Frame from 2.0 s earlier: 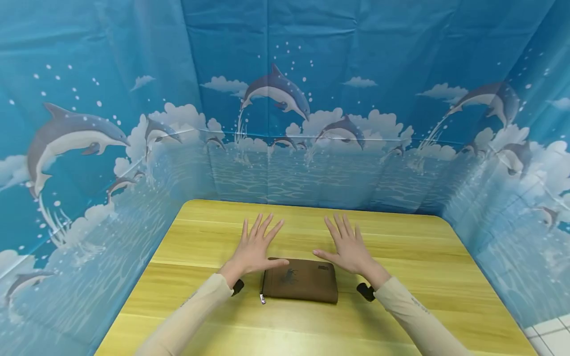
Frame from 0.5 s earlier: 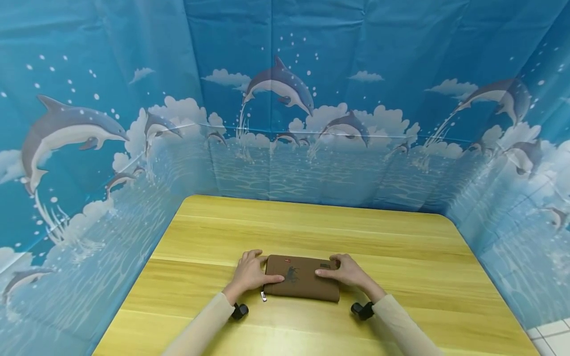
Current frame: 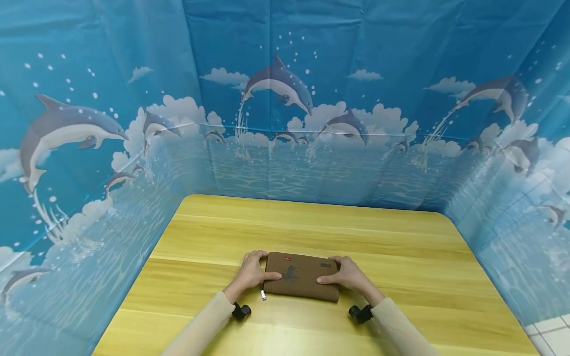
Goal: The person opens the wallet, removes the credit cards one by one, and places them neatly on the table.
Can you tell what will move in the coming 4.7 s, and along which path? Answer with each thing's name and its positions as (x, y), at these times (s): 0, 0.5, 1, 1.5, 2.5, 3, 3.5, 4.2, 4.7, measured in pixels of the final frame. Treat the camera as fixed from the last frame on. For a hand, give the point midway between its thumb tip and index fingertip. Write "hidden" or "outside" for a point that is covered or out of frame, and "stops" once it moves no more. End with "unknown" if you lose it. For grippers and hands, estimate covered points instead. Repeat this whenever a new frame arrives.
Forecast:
brown zippered wallet: (301, 276) (301, 276) (306, 269) stops
left hand: (284, 266) (285, 264) (285, 257) (281, 274) (275, 281) (276, 280) (274, 275) (274, 260) (277, 245)

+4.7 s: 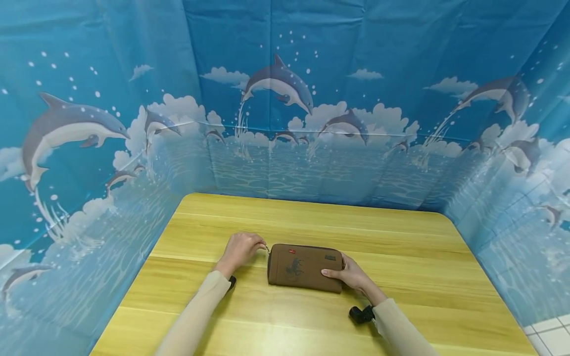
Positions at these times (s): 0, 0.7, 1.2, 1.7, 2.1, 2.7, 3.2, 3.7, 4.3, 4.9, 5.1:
left hand: (275, 246) (278, 240) (289, 238) (306, 241) (313, 241) (318, 243) (313, 245) (302, 247) (293, 263) (293, 269) (293, 269)

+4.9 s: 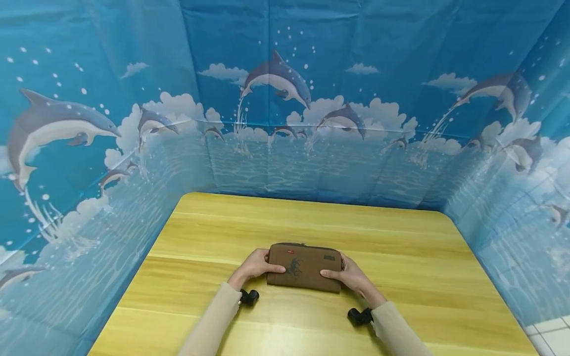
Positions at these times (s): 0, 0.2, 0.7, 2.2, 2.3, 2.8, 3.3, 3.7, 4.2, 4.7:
right hand: (332, 263) (332, 263) (333, 264) (306, 242) (307, 242) (310, 241) (312, 238) (315, 238) (317, 237) (324, 239)

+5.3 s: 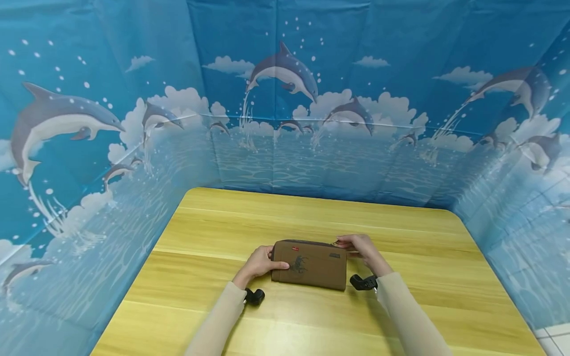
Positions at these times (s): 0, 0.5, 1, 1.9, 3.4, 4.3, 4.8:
right hand: (346, 239) (356, 244) (357, 252) (359, 268) (357, 280) stops

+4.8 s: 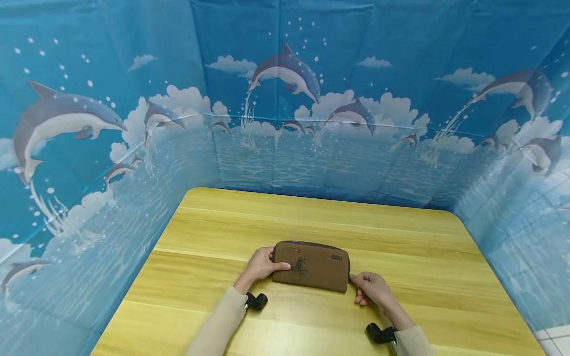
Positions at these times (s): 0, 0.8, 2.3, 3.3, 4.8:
brown zippered wallet: (311, 266) (311, 266) (311, 261) (310, 248) (311, 248)
left hand: (297, 263) (296, 264) (296, 255) (294, 242) (289, 232)
right hand: (359, 280) (362, 256) (347, 251) (347, 241) (354, 238)

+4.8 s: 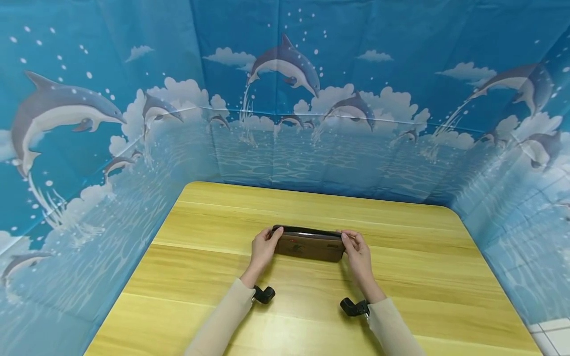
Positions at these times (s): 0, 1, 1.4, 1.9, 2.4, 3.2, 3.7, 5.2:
right hand: (352, 233) (350, 236) (350, 235) (350, 237) (354, 250) (349, 260) (348, 260) (353, 263)

